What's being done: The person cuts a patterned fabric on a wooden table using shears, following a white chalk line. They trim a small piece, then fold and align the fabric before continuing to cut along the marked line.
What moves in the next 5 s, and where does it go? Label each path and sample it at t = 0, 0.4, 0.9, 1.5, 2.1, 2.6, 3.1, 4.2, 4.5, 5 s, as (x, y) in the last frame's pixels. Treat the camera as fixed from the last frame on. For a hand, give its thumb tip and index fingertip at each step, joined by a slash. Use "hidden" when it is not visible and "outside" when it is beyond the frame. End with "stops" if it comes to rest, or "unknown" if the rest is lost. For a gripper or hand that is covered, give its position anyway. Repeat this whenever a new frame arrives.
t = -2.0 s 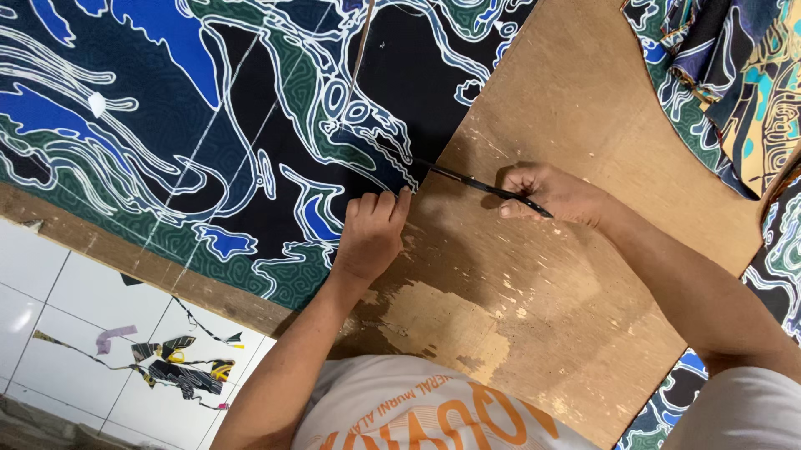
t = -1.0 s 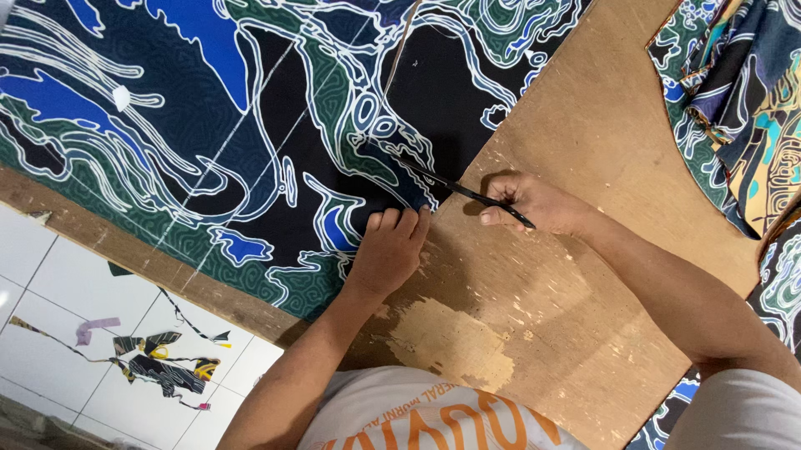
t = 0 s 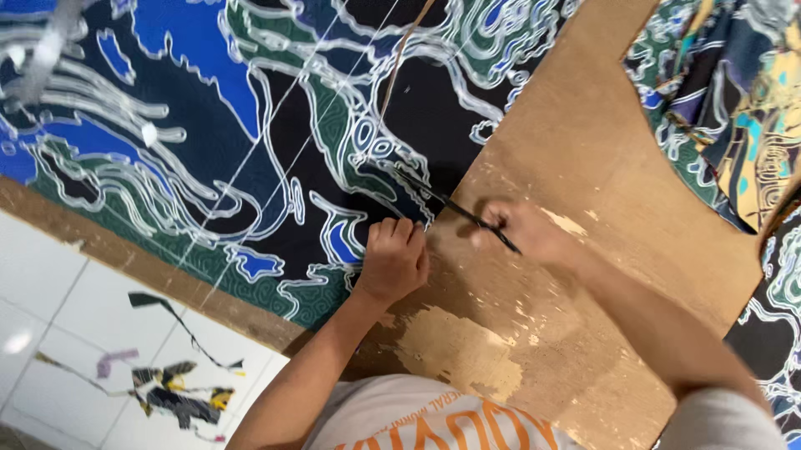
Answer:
black tailor's shears: (461, 210) (543, 329) (509, 407) (433, 408) (421, 394) (425, 397) outside (439, 375) stops
narrow patterned fabric piece: (466, 81) (492, 53) (476, 172) (504, 228) (442, 260) (453, 311) (495, 259) (499, 279) stops
left hand: (422, 245)/(421, 222) (437, 183)/(439, 186) (507, 314)/(505, 308) (464, 130)/(465, 84) (330, 214)/(330, 183) (446, 286)/(475, 257) (535, 234)/(551, 203) (403, 329)/(412, 310) stops
right hand: (470, 237)/(491, 236) (539, 354)/(537, 357) (492, 426)/(486, 431) (410, 419)/(404, 427) (399, 404)/(390, 419) (399, 412)/(392, 425) outside (431, 408)/(445, 417) (433, 409)/(454, 417) (427, 406)/(444, 411)

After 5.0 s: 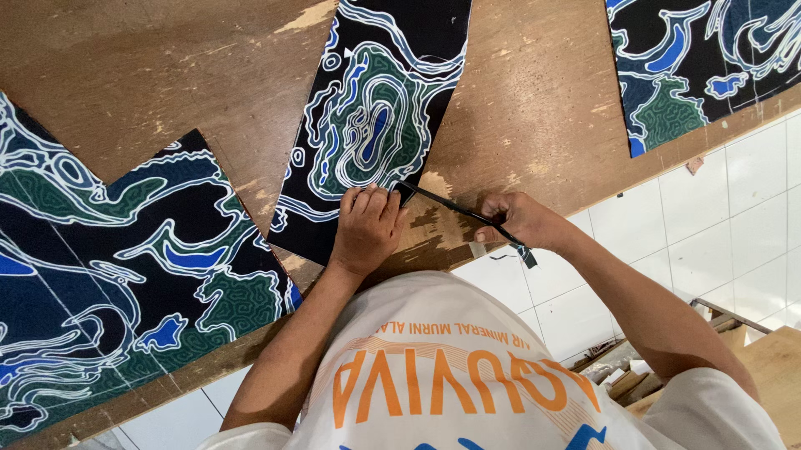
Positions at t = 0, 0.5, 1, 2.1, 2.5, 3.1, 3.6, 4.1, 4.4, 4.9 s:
black tailor's shears: (466, 210) (463, 217) (455, 211) (415, 203) (420, 209) (417, 217) (414, 207) (412, 194) (410, 196) (408, 180)
narrow patterned fabric piece: (374, 122) (374, 122) (374, 122) (365, 82) (398, 84) (389, 85) (381, 75) stops
left hand: (406, 213)/(397, 194) (372, 171)/(374, 130) (381, 166)/(382, 119) (376, 152)/(361, 103) (391, 130)/(394, 92) (395, 132)/(397, 89) (386, 131)/(388, 88) stops
right hand: (475, 240)/(495, 230) (470, 243)/(488, 240) (463, 238)/(483, 235) (412, 231)/(431, 238) (411, 235)/(421, 246) (409, 236)/(418, 247) (407, 236)/(416, 249) (404, 222)/(416, 236) (402, 225)/(414, 240) (401, 210)/(413, 227)

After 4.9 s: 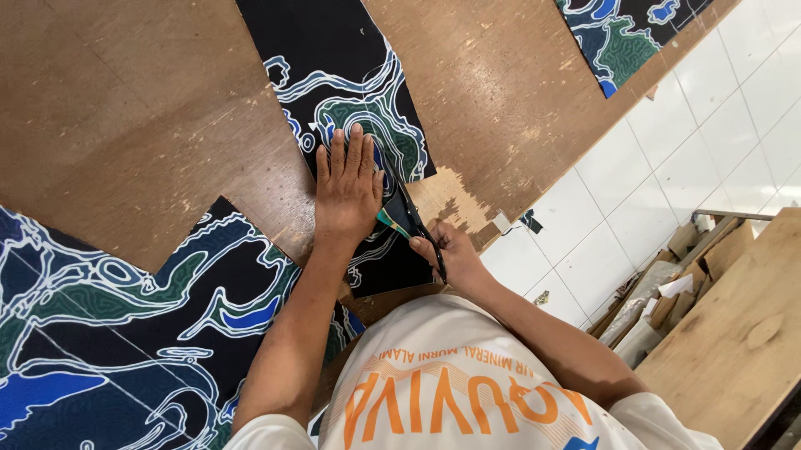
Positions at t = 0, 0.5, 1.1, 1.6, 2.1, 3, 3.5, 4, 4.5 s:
black tailor's shears: (412, 212) (404, 203) (396, 192) (391, 178) (402, 166) (410, 151) (407, 149) (412, 148) (410, 141)
narrow patterned fabric piece: (354, 125) (354, 125) (354, 125) (354, 125) (353, 138) (352, 146) (354, 157) (360, 163) (361, 162)
left hand: (381, 174)/(367, 137) (382, 178)/(364, 139) (383, 177)/(364, 137) (381, 175)/(363, 137) (346, 74)/(358, 31) (361, 76)/(359, 31) (360, 82)/(348, 38) (359, 79)/(340, 35) (364, 77)/(361, 35)
right hand: (415, 241)/(430, 252) (407, 228)/(420, 239) (399, 213)/(410, 226) (395, 195)/(401, 210) (395, 187)/(411, 208) (402, 178)/(411, 198) (399, 173)/(410, 192) (401, 171)/(412, 189) (399, 163)/(407, 186)

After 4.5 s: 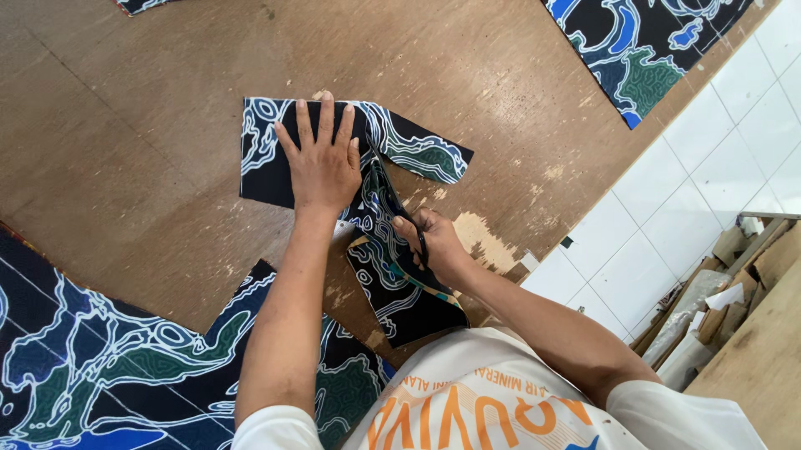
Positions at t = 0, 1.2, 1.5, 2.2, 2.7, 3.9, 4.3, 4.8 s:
black tailor's shears: (397, 206) (383, 179) (395, 163) (457, 368) stops
narrow patterned fabric piece: (367, 210) (371, 224) (371, 219) (335, 208) (352, 212) outside outside outside
left hand: (355, 141)/(348, 105) (360, 145)/(344, 112) (355, 142)/(337, 109) (302, 213)/(289, 190) (299, 237)/(295, 236) (347, 211)/(332, 202) (348, 212)/(335, 198) (191, 378)/(179, 375)
right hand: (396, 218)/(408, 236) (378, 182)/(392, 203) (396, 174)/(404, 190) (457, 222)/(448, 194) (375, 220)/(361, 209) outside (388, 205)/(365, 185) (388, 276)/(374, 257)

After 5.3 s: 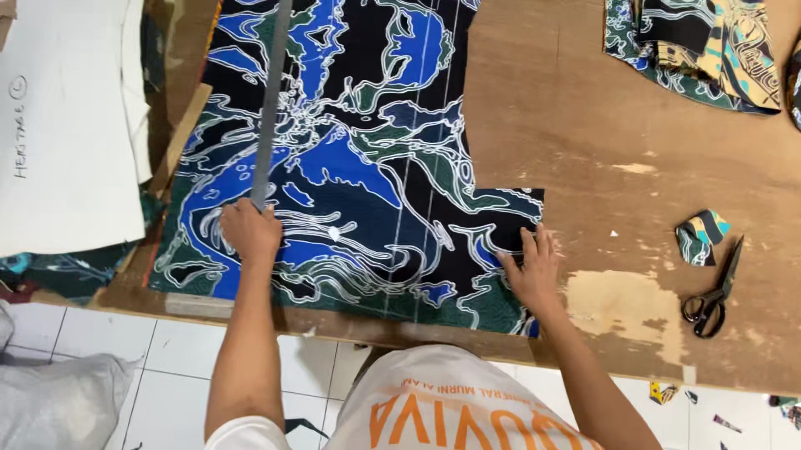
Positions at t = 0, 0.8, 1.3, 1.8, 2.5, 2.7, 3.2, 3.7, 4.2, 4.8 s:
black tailor's shears: (717, 294) (717, 294) (717, 294) (717, 294) (717, 294) (717, 294) (702, 278) (584, 254) (461, 240) (497, 324)
long steel ruler: (272, 94) (264, 92) (264, 109) (424, 143) (587, 163) (581, 237) stops
left hand: (269, 211)/(247, 210) (252, 206)/(224, 209) (265, 212)/(256, 211) (450, 274)/(444, 273) (420, 317)/(426, 288) (421, 314)/(425, 288) (415, 301)/(422, 286) (424, 316)/(431, 295) (431, 324)/(437, 312) (439, 326)/(443, 317)
right hand: (501, 256)/(523, 231) (499, 256)/(529, 231) (501, 257)/(529, 235) (428, 239)/(438, 222) (571, 242)/(579, 233) (604, 256)/(627, 251) (656, 293)/(680, 303) (603, 268)/(593, 267) (501, 316)/(494, 308) (497, 381)/(503, 378)

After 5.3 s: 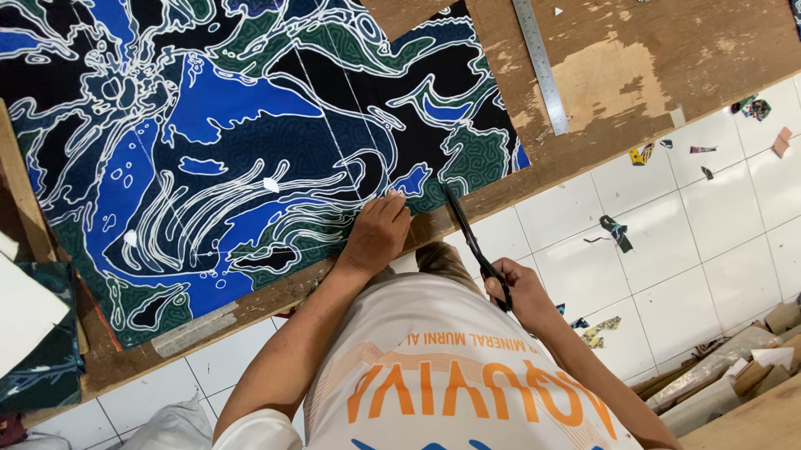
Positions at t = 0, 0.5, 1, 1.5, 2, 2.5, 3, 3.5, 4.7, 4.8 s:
black tailor's shears: (477, 250) (480, 269) (486, 274) (470, 267) (467, 257) (471, 261) (560, 214) (601, 109) (627, 71) (627, 71)
white tailor's chalk piece: (270, 185) (270, 185) (270, 185) (270, 185) (270, 185) (270, 185) (270, 185) (244, 192) hidden hidden
left hand: (410, 218)/(407, 210) (412, 220)/(408, 213) (411, 219)/(407, 210) (413, 217)/(409, 209) (415, 218)/(414, 208) (413, 219)/(413, 207) (315, 191)/(315, 177) (260, 208)/(259, 183) (132, 300)/(109, 288) (141, 290)/(111, 282)
right hand: (483, 278)/(487, 282) (496, 297)/(494, 304) (499, 300)/(498, 315) (483, 291)/(481, 301) (475, 286)/(474, 293) (478, 289)/(479, 296) (559, 239)/(563, 242) (589, 137)/(616, 142) (470, 169)/(494, 126) (470, 170)/(494, 126)

